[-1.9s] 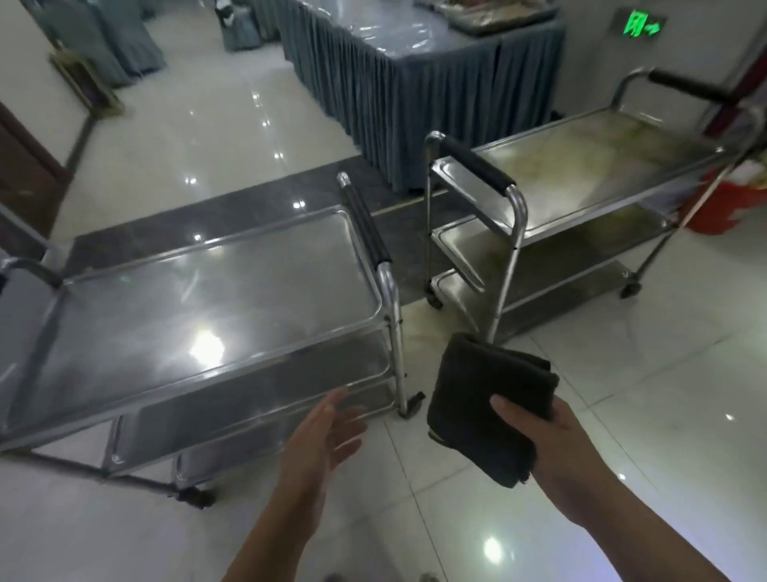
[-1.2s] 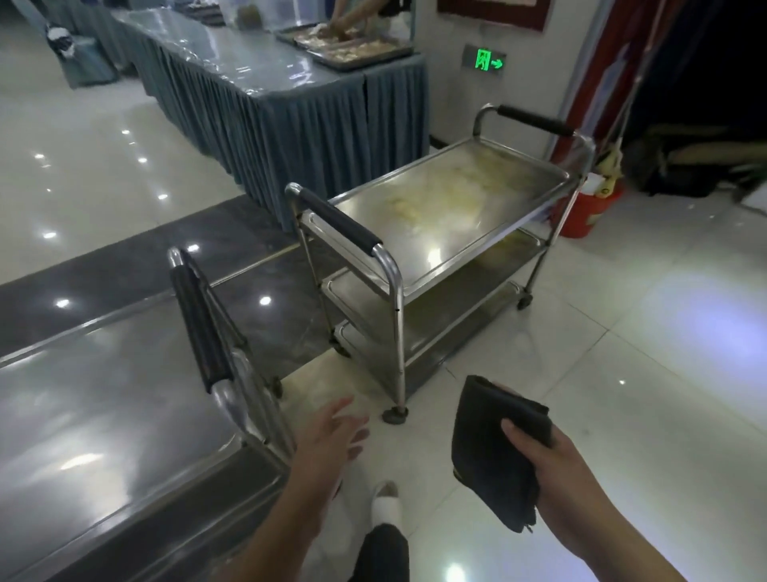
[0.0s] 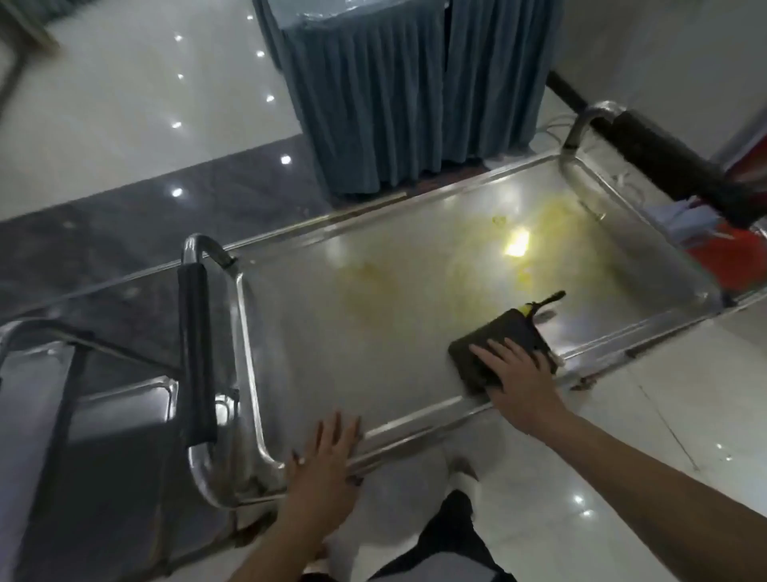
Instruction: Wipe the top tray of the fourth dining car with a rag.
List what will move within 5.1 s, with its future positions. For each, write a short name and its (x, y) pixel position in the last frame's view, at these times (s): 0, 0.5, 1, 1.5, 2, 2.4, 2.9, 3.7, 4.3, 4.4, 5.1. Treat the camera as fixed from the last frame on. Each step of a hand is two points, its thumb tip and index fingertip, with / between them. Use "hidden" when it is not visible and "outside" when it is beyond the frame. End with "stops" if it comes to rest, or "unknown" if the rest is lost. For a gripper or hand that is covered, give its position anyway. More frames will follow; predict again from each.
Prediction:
dark rag with yellow patch: (501, 349) (491, 376) (439, 419) (369, 466) (358, 477) (362, 472) (219, 504) (179, 489) (177, 317) (178, 310) (198, 464)
three-tier steel dining cart: (449, 300) (447, 304) (417, 326) (370, 354) stops
left hand: (360, 475)/(353, 411) (325, 524)/(334, 445) (260, 558)/(277, 478) (201, 574)/(205, 507) (320, 499)/(307, 469) (328, 469)/(326, 460) (163, 502)/(167, 483) (184, 498)/(172, 465) (190, 315)/(174, 295) (192, 309)/(175, 289) (220, 466)/(179, 446)
right hand: (491, 385)/(475, 342) (470, 431)/(460, 386) (412, 463)/(406, 417) (345, 510)/(339, 461) (396, 459)/(404, 426) (391, 445)/(393, 429) (267, 472)/(268, 456) (299, 454)/(265, 391) (301, 451)/(263, 394) (301, 451)/(264, 394) (302, 445)/(276, 396)

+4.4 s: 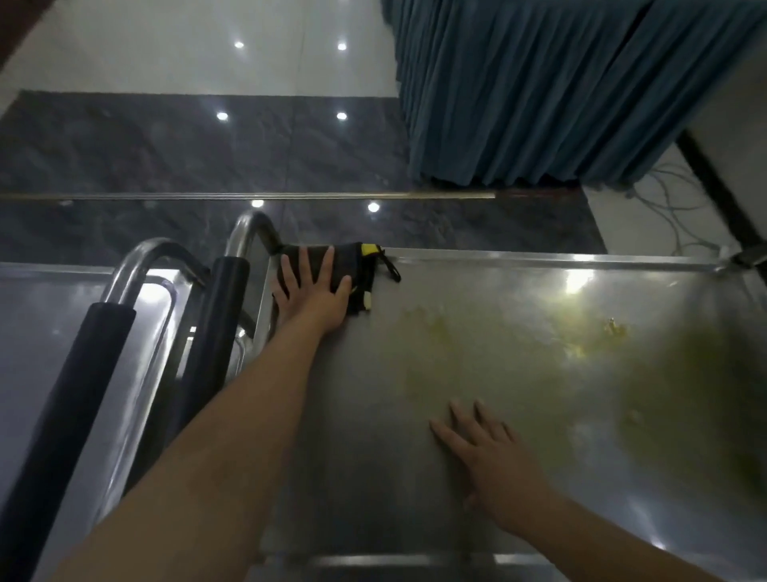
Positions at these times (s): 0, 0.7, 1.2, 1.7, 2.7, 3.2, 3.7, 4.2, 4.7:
dark rag with yellow patch: (328, 276) (353, 484) (366, 499) (447, 535) (400, 512) (367, 312) (378, 313) (412, 520) (409, 314)
left hand: (347, 280)/(328, 250) (374, 492)/(337, 456) (362, 501)/(359, 441) (438, 534)/(423, 486) (449, 538)/(422, 472) (408, 319)/(388, 285) (420, 318)/(406, 281) (469, 543)/(444, 483) (453, 319)/(435, 282)
right hand: (465, 497)/(431, 415) (472, 493)/(446, 422) (625, 573)/(618, 528) outside/(651, 570) (538, 525)/(532, 455) (528, 532)/(514, 459) (531, 528)/(515, 459) (535, 528)/(524, 463) outside/(522, 495)

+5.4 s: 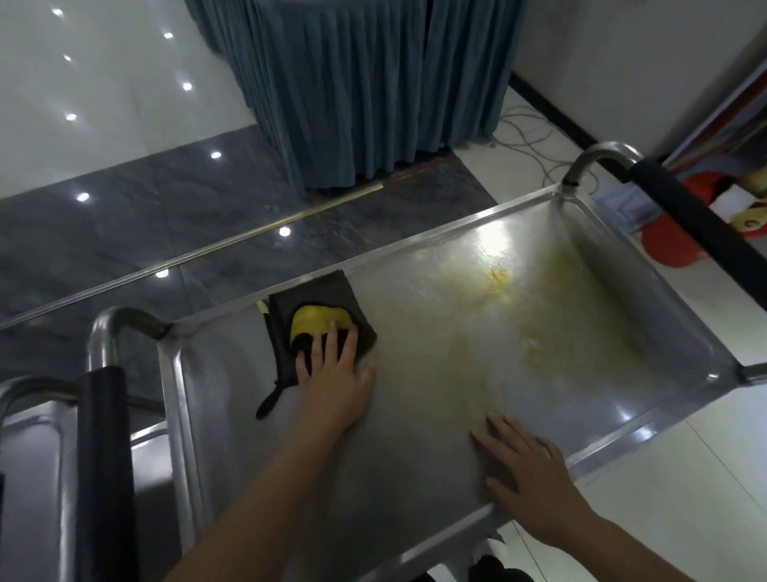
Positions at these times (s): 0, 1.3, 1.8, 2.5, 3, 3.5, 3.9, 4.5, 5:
dark rag with yellow patch: (318, 328) (319, 321) (319, 318) (318, 330) (313, 308) (323, 330) (384, 481) (460, 518) (462, 520)
left hand: (371, 360)/(351, 325) (348, 349)/(332, 333) (327, 299)/(335, 288) (333, 323)/(334, 311) (322, 282)/(316, 277) (345, 308)/(330, 300) (413, 457)/(397, 437) (473, 546)/(452, 503) (500, 527)/(470, 485)
right hand: (486, 474)/(471, 424) (482, 482)/(483, 424) (480, 487)/(477, 425) (480, 490)/(477, 420) (481, 493)/(471, 427) (480, 486)/(478, 421) (484, 487)/(473, 423) (532, 481)/(513, 437) (552, 450)/(534, 399)

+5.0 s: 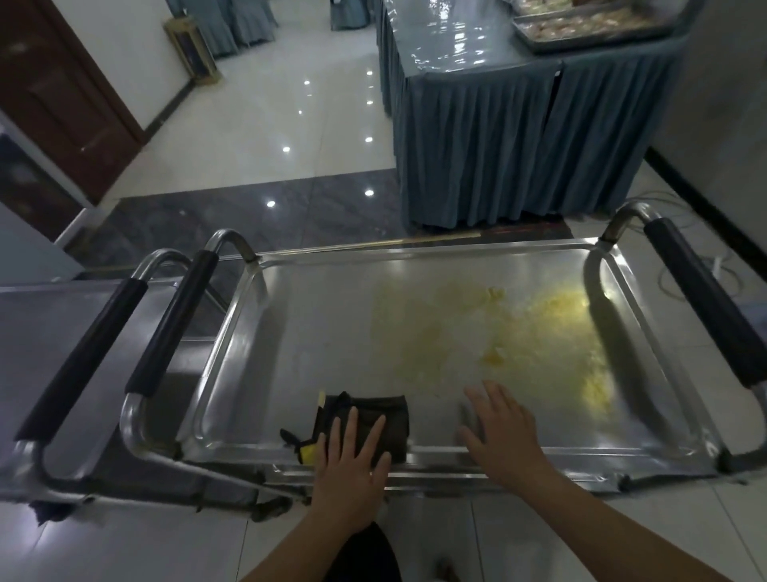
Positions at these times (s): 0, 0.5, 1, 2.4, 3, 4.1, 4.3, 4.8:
dark rag with yellow patch: (360, 430) (359, 341) (365, 273) (389, 267) (394, 390) (423, 278) (427, 266) (431, 299)
left hand: (386, 450)/(378, 411) (381, 356)/(371, 326) (390, 279)/(381, 260) (411, 272)/(407, 254) (422, 417)/(422, 383) (446, 286)/(442, 266) (451, 275)/(446, 257) (453, 313)/(452, 291)
right hand: (460, 424)/(467, 385) (457, 417)/(462, 388) (456, 416)/(460, 384) (456, 417)/(461, 383) (455, 421)/(457, 389) (539, 496)/(530, 425) (529, 453)/(533, 399) (535, 491)/(531, 442)

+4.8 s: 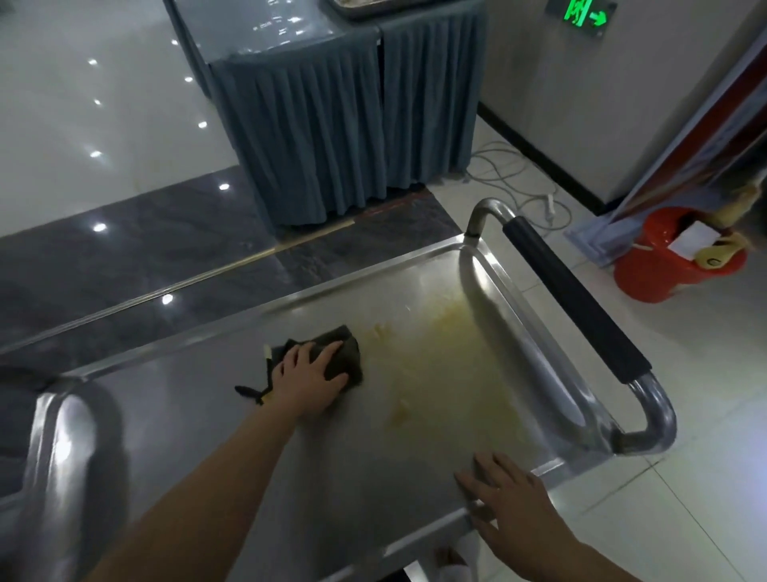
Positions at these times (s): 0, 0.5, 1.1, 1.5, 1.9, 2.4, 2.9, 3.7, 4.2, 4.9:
dark rag with yellow patch: (315, 364) (361, 506) (353, 382) (340, 302) (408, 438) (426, 507) (457, 407) (479, 382) (462, 316) (507, 331)
left hand: (344, 373)/(336, 343) (399, 523)/(386, 467) (385, 387)/(374, 353) (369, 307)/(358, 280) (442, 461)/(437, 416) (459, 520)/(455, 477) (489, 413)/(476, 376) (518, 410)/(509, 371) (491, 325)/(481, 295) (552, 353)/(542, 319)
right hand: (483, 569)/(464, 503) (467, 495)/(452, 454) (472, 479)/(507, 393) (472, 471)/(506, 393) (472, 480)/(500, 397) (515, 427)/(506, 374) (541, 319)/(537, 265) (549, 313)/(543, 277) (548, 316)/(541, 279) (549, 311)/(540, 273)

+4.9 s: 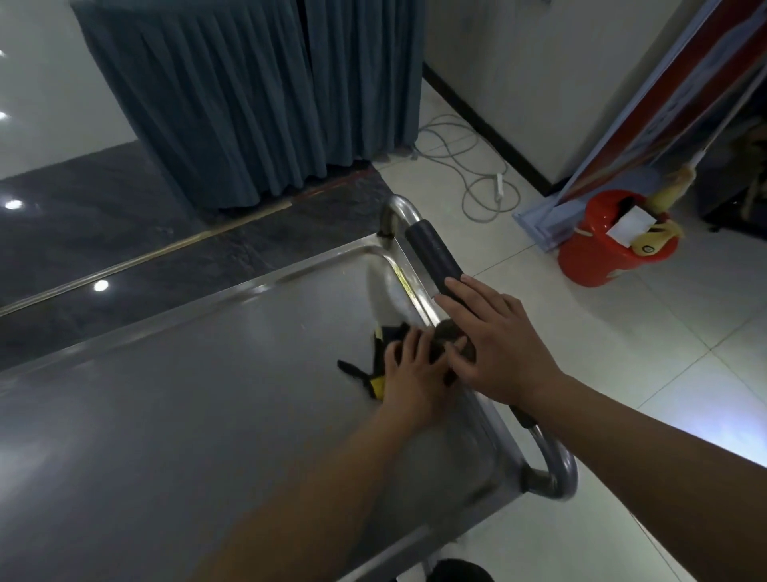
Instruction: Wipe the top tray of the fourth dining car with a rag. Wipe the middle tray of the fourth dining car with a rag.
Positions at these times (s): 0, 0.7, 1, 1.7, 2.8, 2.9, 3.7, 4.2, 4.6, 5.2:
dark rag with yellow patch: (416, 354) (371, 567) outside outside (374, 280) (371, 274) (413, 485) outside outside outside
left hand: (462, 381)/(455, 339) outside/(399, 533) (338, 577)/(336, 541) (299, 531)/(315, 509) (303, 464)/(263, 387) (303, 463)/(263, 387) (262, 449)/(239, 400) outside outside unknown
right hand: (448, 344)/(440, 295) (457, 366)/(444, 336) (432, 555)/(416, 494) outside/(337, 565) (368, 299)/(372, 263) (364, 292)/(366, 258) (425, 514)/(416, 465) outside outside outside

